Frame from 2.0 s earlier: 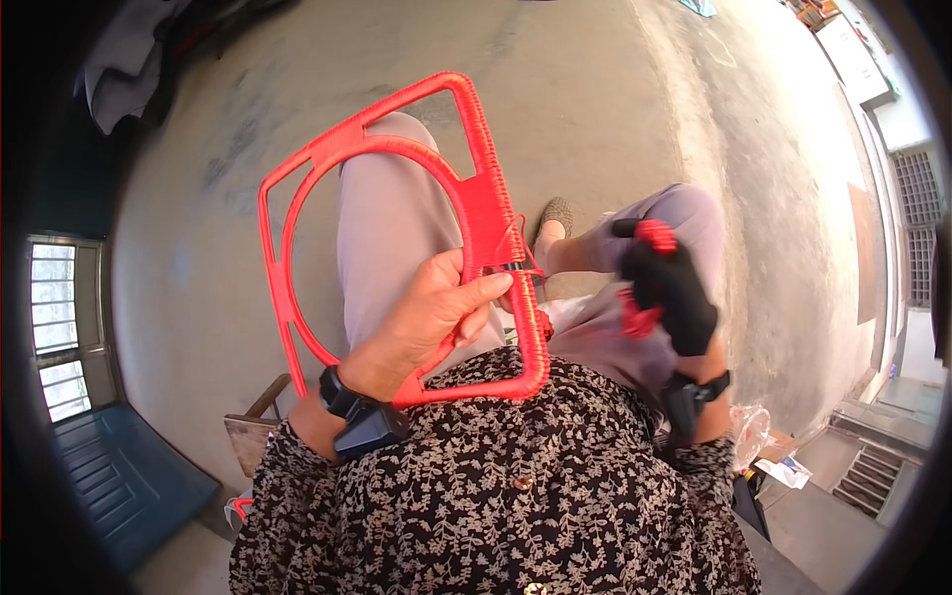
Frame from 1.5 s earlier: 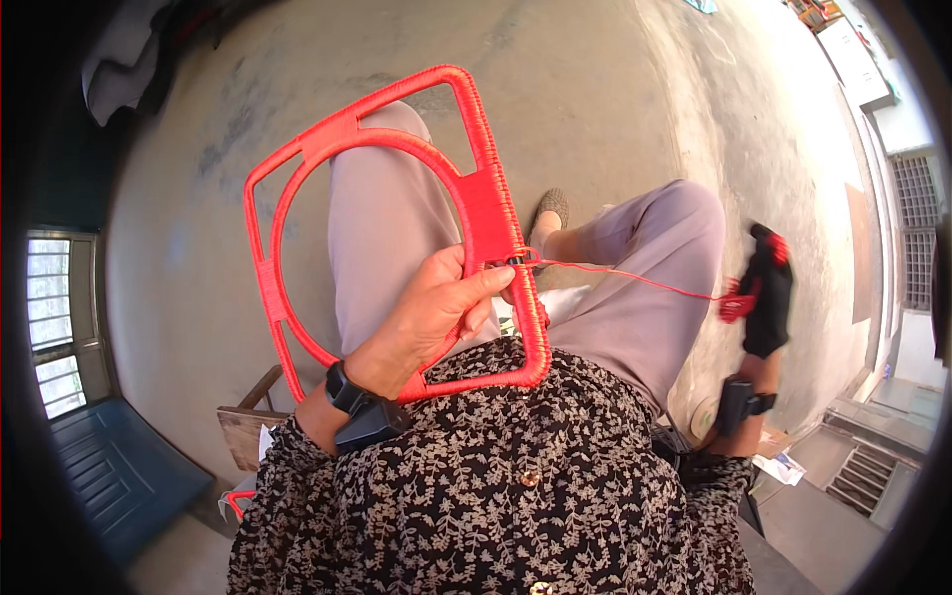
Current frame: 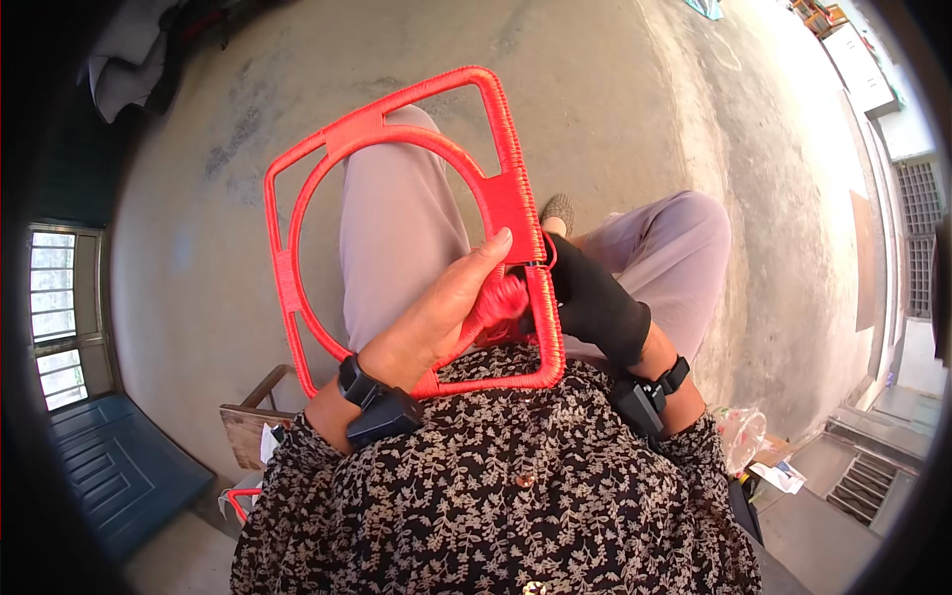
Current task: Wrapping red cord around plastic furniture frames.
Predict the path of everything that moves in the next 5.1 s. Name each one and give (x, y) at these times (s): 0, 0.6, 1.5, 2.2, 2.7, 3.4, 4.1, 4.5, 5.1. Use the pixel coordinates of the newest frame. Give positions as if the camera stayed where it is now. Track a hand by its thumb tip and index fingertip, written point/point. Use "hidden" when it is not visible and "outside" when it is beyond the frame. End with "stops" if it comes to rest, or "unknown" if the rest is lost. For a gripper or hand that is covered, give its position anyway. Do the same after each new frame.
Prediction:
bundle of red cord: (500, 300) (504, 304) (588, 294) (645, 276) (649, 230) (471, 251) (467, 260) (634, 237) (560, 298)
left hand: (509, 226)/(548, 249) (486, 228)/(519, 229) (519, 267)/(527, 273) (525, 269)/(529, 267) (514, 261)/(521, 270) (509, 260)/(518, 252) (545, 308)/(545, 292) (546, 305)/(536, 258) (504, 289)/(510, 270)
right hand: (527, 313)/(518, 233) (523, 310)/(512, 247) (578, 276)/(559, 272) (650, 234)/(644, 252) (634, 217)/(639, 201) (546, 270)/(542, 258) (525, 317)/(512, 284) (654, 247)/(656, 230) (535, 308)/(539, 304)

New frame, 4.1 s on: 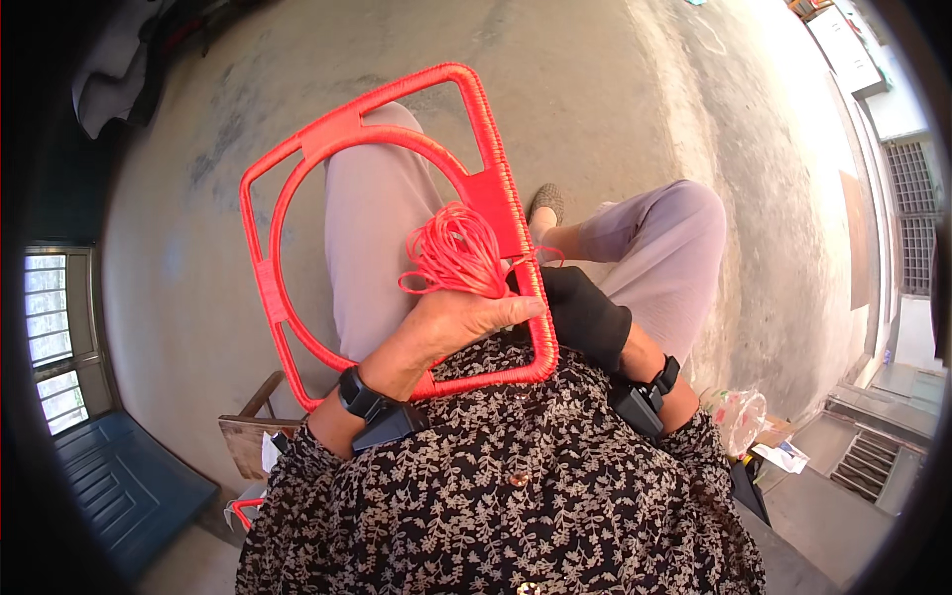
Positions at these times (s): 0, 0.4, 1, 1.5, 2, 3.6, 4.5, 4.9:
bundle of red cord: (458, 256) (628, 225) (554, 290) (550, 288) (767, 293) (635, 294) (560, 306) (505, 293)
left hand: (540, 301)/(539, 285) (542, 299)/(529, 251) (497, 284)/(503, 264) (509, 289)/(507, 265) (516, 267)/(518, 258) (522, 267)/(522, 263) (491, 236)/(512, 249) (485, 220)/(533, 231)
right hand: (520, 311)/(506, 278) (648, 235)/(649, 218) (530, 301)/(533, 297) (523, 302)/(523, 291) (783, 251)/(779, 242) (616, 263)/(615, 276) (587, 323)/(581, 291) (511, 302)/(501, 231)

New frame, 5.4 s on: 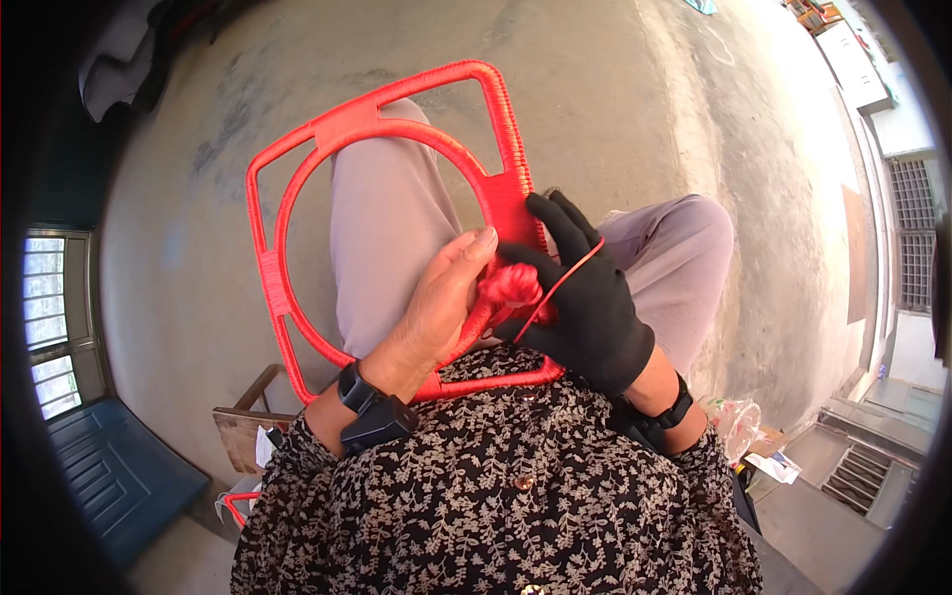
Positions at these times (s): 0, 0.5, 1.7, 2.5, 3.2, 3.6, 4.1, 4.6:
bundle of red cord: (509, 290) (637, 227) (643, 270) (660, 268) (601, 294) (598, 286) (603, 278) (629, 274)
left hand: (485, 229)/(519, 234) (524, 273)/(534, 281) (530, 268)/(537, 274) (530, 260)/(534, 263) (530, 258)/(535, 265) (530, 263)/(535, 268) (532, 264)/(535, 270) (554, 264)/(551, 260)
right hand: (515, 314)/(518, 239) (667, 240)/(665, 223) (692, 202)/(669, 210) (679, 211)/(664, 212) (572, 271)/(565, 293) (633, 220)/(623, 245) (612, 222)/(612, 248) (571, 261)/(582, 275)

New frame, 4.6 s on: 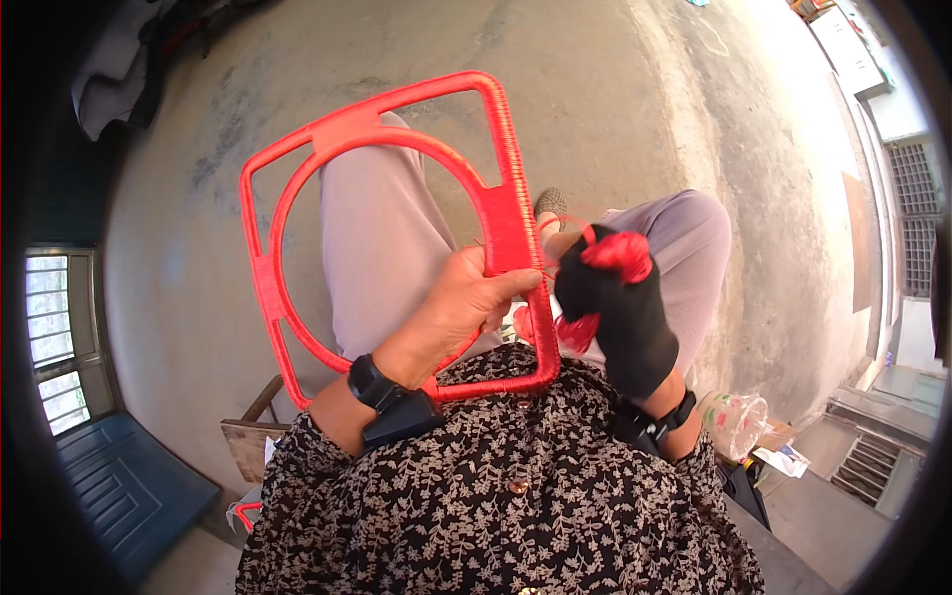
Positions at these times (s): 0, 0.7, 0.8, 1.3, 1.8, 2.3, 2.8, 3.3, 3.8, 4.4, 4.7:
red cord-wrapped square frame with inner ring: (394, 245) (399, 243) (402, 240) (391, 241) (368, 239) (386, 234) (371, 247) (360, 248) (369, 241) stops
bundle of red cord: (607, 275) (595, 285) (599, 283) (589, 290) (618, 286) (574, 282) (538, 264) stops
left hand: (542, 267)/(540, 263) (533, 264)/(531, 276) (531, 261)/(529, 271) (530, 258)/(535, 263) (395, 233)/(435, 232) (446, 237)/(468, 219) (462, 288)/(487, 279) (460, 285)/(475, 280) (463, 273)/(479, 268) (463, 270)/(476, 267) (469, 269)/(482, 266)
right hand: (557, 264)/(569, 276) (604, 228)/(601, 249) (611, 227)/(605, 248) (553, 278)/(552, 278) (614, 260)/(599, 242) (583, 267)/(584, 230) (653, 277)/(656, 272) (599, 318)/(602, 314) (625, 300)/(615, 304) (609, 341)/(610, 338) (635, 303)/(628, 302)

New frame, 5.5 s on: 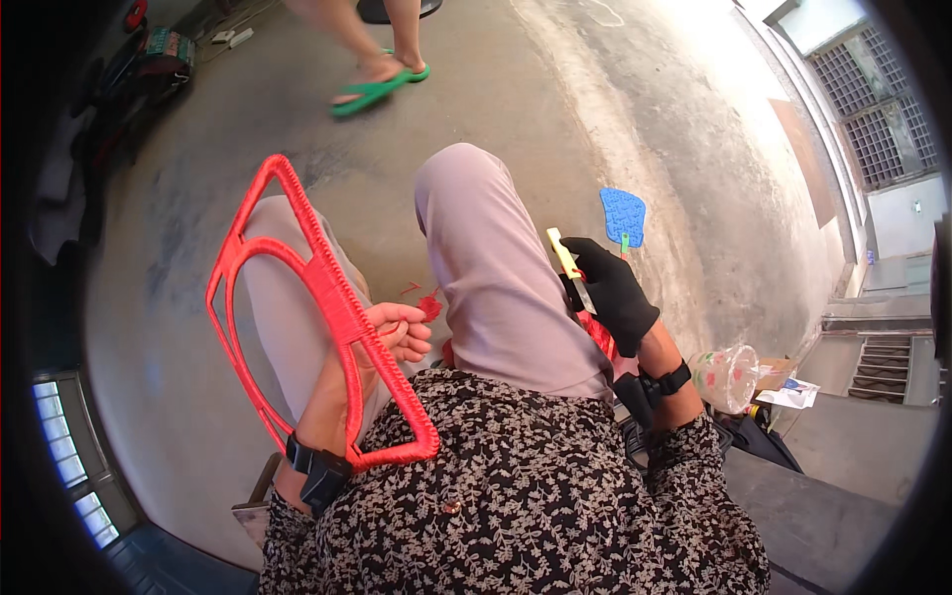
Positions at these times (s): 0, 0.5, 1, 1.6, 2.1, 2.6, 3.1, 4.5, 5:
red cord-wrapped square frame with inner ring: (305, 320) (303, 329) (334, 308) (360, 296) (369, 296) (369, 299) (361, 304) (361, 307) (353, 303)
small knife with yellow handle: (570, 268) (579, 283) (587, 298) (566, 272) (500, 321) (546, 310) (581, 301) hidden hidden
left hand: (401, 321)/(418, 314) (403, 317)/(411, 315) (442, 291)/(453, 296) (477, 298)/(477, 304) (476, 310)/(474, 308) (482, 323)/(471, 337) (481, 333)/(476, 341) (478, 346)/(477, 356) (467, 316)/(462, 323)
right hand: (566, 272)/(564, 245) (581, 259)/(581, 224) (565, 284)/(560, 272) (562, 300)/(555, 282) (521, 330)/(520, 350) (614, 289)/(607, 294) (587, 315)/(579, 323) (599, 279)/(589, 285) (590, 300)/(595, 284)

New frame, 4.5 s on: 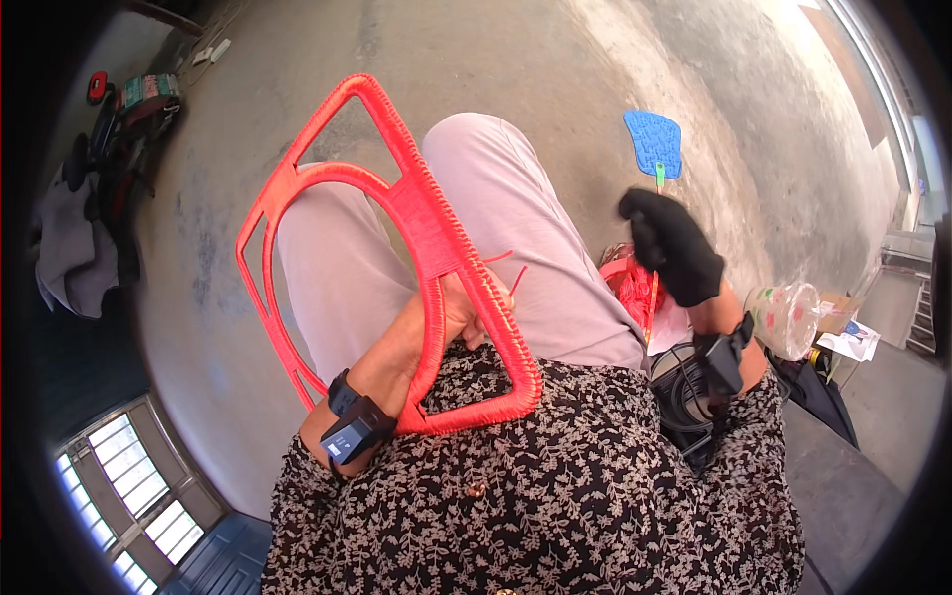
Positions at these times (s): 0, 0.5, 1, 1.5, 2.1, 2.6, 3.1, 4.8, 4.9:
red cord-wrapped square frame with inner ring: (372, 271) (342, 273) (192, 400) (266, 353) (278, 493) (297, 562) (402, 549) (351, 562) (351, 562)
bundle of red cord: hidden hidden (456, 279) (453, 171) (440, 46) (450, 172) (464, 170) hidden hidden
left hand: (502, 296)/(504, 306) (483, 265)/(480, 273) (314, 333)/(330, 343) (347, 277)/(370, 260) (322, 394)/(350, 371) (344, 498)/(340, 492) (410, 533)/(410, 540) (343, 458)/(331, 449) (336, 448)/(324, 437)
right hand: (636, 209)/(626, 216) (634, 233)/(638, 214) (482, 276)/(454, 241) (485, 179)/(491, 153) (493, 71)/(479, 78) (473, 142)/(475, 140) (492, 149)/(491, 144) (505, 207)/(502, 201) (504, 198)/(500, 192)

